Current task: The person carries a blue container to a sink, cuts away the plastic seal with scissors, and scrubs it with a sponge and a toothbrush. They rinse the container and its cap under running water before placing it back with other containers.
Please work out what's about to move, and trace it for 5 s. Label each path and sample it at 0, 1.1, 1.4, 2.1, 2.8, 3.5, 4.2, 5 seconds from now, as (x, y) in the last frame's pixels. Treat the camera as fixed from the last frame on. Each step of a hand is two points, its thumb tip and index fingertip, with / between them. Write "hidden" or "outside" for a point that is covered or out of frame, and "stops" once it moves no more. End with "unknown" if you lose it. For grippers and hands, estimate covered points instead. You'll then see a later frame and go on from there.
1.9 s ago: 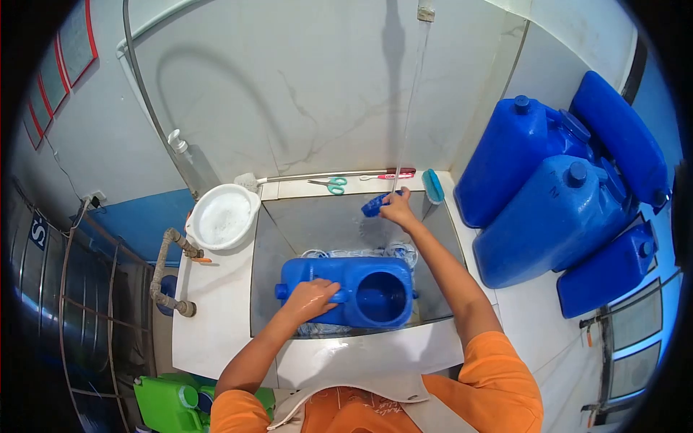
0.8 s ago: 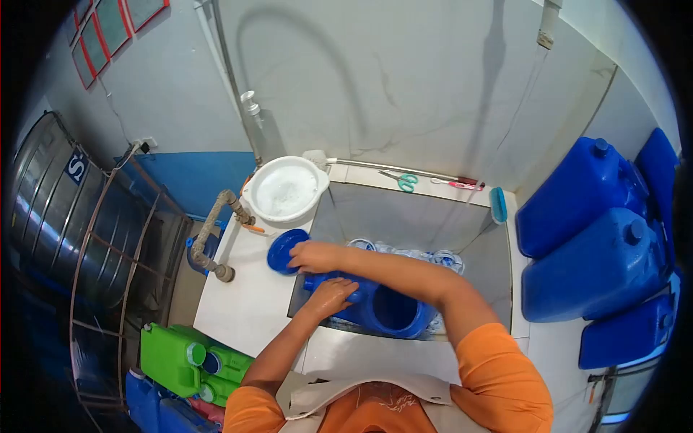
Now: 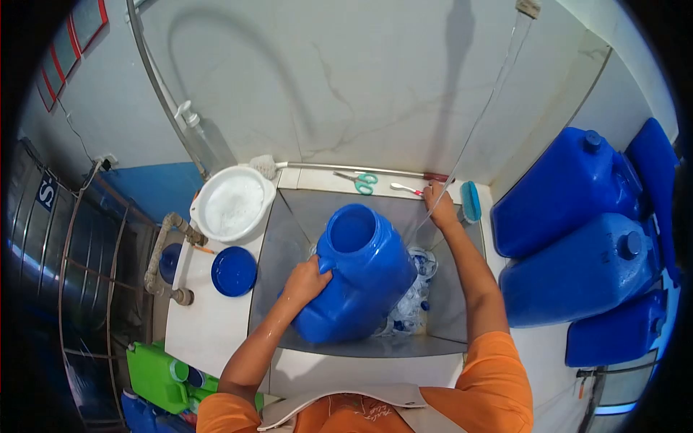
blue plastic water container: (353, 279) (366, 268) (370, 271) (383, 298) (417, 310) stops
pink and white toothbrush: (414, 191) (389, 280) (400, 282) (457, 302) (447, 360) (432, 366) (416, 363) (423, 365)
small blue screw cap: hidden hidden hidden (314, 308) hidden hidden hidden (375, 308)
left hand: (330, 270)/(320, 263) (363, 262)/(351, 253) (371, 267)/(361, 255) (385, 318)/(384, 306) (399, 342)/(391, 326) (398, 348)/(383, 332) (397, 350)/(391, 339) (385, 308)/(369, 307)
right hand: (428, 194)/(429, 189) (407, 294)/(402, 269) (416, 291)/(408, 267) (473, 301)/(460, 294) (452, 356)/(446, 341) (433, 371)/(435, 348) (422, 365)/(417, 346) (425, 365)/(417, 349)

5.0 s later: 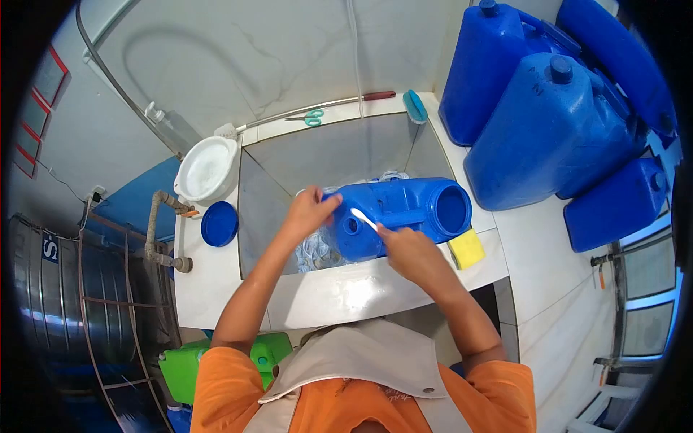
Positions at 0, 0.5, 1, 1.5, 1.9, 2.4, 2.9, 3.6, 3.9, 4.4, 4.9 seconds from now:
pink and white toothbrush: (375, 226) (392, 233) (370, 229) (391, 219) (392, 216) (363, 185) (351, 206) (357, 242) (361, 244) (368, 255) (418, 247)
small blue screw cap: (329, 199) (368, 132) (372, 144) (375, 145) (366, 190) (326, 169) (333, 173) (343, 177) (341, 175) (375, 120) (366, 199)
left hand: (336, 195)/(325, 200) (362, 118)/(367, 121) (373, 141)/(374, 135) (376, 141)/(380, 138) (363, 191)/(372, 186) (327, 166)/(333, 158) (340, 168)/(345, 160) (343, 170)/(348, 166) (340, 157)/(348, 158) (379, 112)/(382, 111) (361, 205)/(368, 201)
right hand: (391, 241)/(380, 228) (418, 237)/(400, 224) (391, 218)/(376, 216) (411, 209)/(396, 213) (404, 211)/(393, 211) (371, 178)/(368, 179) (349, 200)/(353, 192) (363, 258)/(367, 254) (375, 255)/(376, 248) (389, 256)/(387, 253) (434, 257)/(431, 250)

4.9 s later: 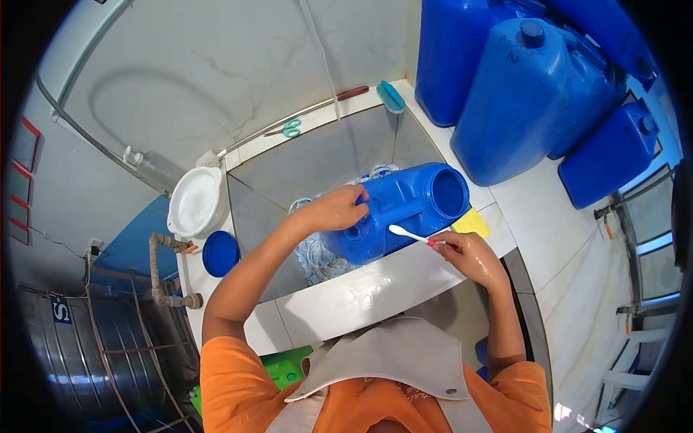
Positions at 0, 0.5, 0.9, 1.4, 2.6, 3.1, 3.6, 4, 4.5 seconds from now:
blue plastic water container: (395, 210) (399, 210) (408, 212) (402, 211) (401, 208) (380, 201) (331, 189) (342, 176) (330, 208)
pink and white toothbrush: (422, 239) (436, 242) (437, 238) (382, 243) (429, 257) (443, 262) stops
small blue screw cap: (361, 201) (359, 218) (358, 234) hidden hidden hidden hidden hidden hidden
left hand: (357, 208)/(363, 203) (356, 221)/(339, 219) (364, 239)/(362, 221) (348, 235)/(346, 222) (364, 239)/(359, 216) (381, 200)/(377, 191) (300, 172)/(288, 175) (334, 135)/(324, 136) (320, 220)/(312, 210)
right hand: (440, 246)/(436, 240) (452, 252)/(448, 249) (449, 249)/(443, 244) (395, 268)/(388, 243) (447, 263)/(444, 252) (459, 197)/(453, 190) (326, 108)/(324, 115) (324, 103)/(324, 110) (451, 201)/(452, 174)

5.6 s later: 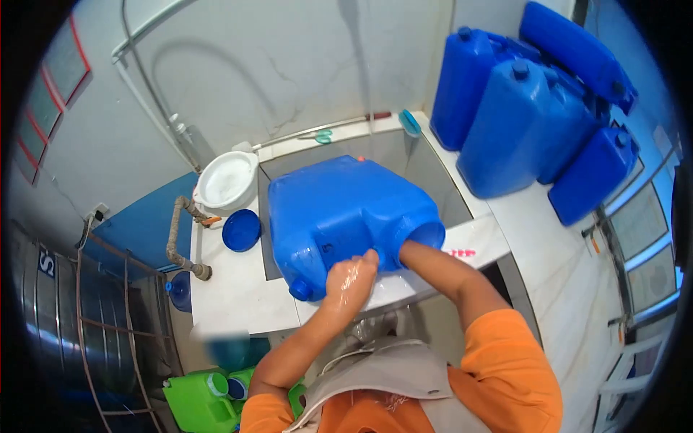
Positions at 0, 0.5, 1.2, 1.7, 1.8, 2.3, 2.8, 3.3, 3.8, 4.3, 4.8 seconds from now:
blue plastic water container: (349, 222) (339, 220) (340, 221) (349, 226) (349, 226) (344, 223) (334, 224) (327, 224) (332, 222) (338, 218) (360, 190)
small blue screw cap: (301, 289) (285, 289) (287, 272) (290, 271) (291, 274) (301, 293) (293, 296) (287, 294) (286, 276) (280, 253) hidden
left hand: (368, 264)/(365, 262) (354, 270)/(352, 273) (359, 252)/(354, 246) (361, 254)/(358, 247) (363, 256)/(359, 250) (366, 277)/(362, 275) (358, 283)/(357, 280) (353, 279)/(351, 277) (349, 258)/(345, 256) (343, 231)/(338, 225) (348, 181)/(340, 172)
right hand: (380, 247)/(380, 245) (362, 215)/(364, 213) (374, 225)/(376, 222) (413, 247)/(412, 242) (405, 248)/(406, 245) (362, 209)/(352, 206) (364, 236)/(363, 232) (369, 238)/(367, 235) (372, 239)/(369, 237) (415, 215)/(404, 211) (443, 167)/(447, 171)

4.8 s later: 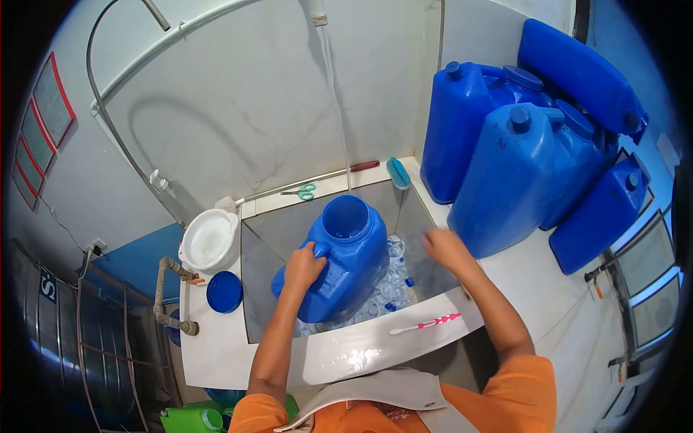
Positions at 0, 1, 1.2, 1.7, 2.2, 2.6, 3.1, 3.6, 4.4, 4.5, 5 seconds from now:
blue plastic water container: (336, 263) (334, 256) (334, 261) (338, 246) (347, 243) (339, 249) (350, 238) (344, 246) (264, 219) (279, 215) (286, 226)
small blue screw cap: hidden hidden hidden hidden hidden hidden (292, 222) (329, 274) (263, 112) (274, 115) (258, 125)
left hand: (323, 256)/(315, 243) (298, 255)/(293, 248) (290, 260)/(287, 256) (323, 230)/(314, 222) (340, 202)/(336, 223) (336, 223)/(327, 232) (351, 197)/(340, 203) (288, 255)/(293, 256) (186, 284)/(206, 278) (204, 286)/(219, 280) (211, 295)/(224, 289)
right hand: (427, 237)/(431, 239) (342, 174)/(341, 180) (347, 185)/(348, 191) (338, 174)/(336, 181) (341, 169)/(340, 177) (344, 175)/(342, 182) (337, 164)/(331, 170) (341, 218)/(345, 194) (311, 137)/(330, 136) (316, 130)/(334, 129) (314, 136)/(331, 134)

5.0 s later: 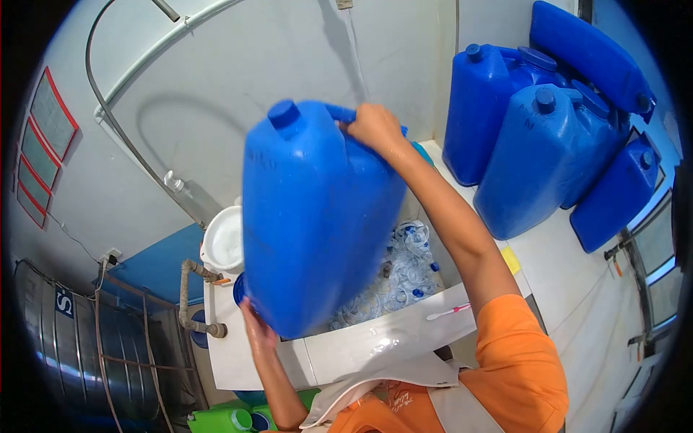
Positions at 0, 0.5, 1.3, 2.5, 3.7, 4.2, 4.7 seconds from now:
blue plastic water container: (319, 216) (321, 226) (386, 175) (363, 234) (368, 237) (315, 213) (281, 201)
small blue screw cap: (283, 114) (303, 124) hidden hidden (375, 267) (336, 165) (335, 75)
left hand: (241, 296)/(254, 287) (234, 295)/(246, 288) (403, 101)/(371, 70) (367, 225)/(353, 218) (370, 209)/(366, 216) (275, 269)/(293, 269) (205, 285)/(217, 275)
right hand: (344, 122)/(360, 120) (353, 149)/(365, 140) (374, 208)/(369, 201) (381, 163)/(380, 163) (369, 209)/(365, 184) (321, 122)/(335, 97) (354, 101)/(356, 100)

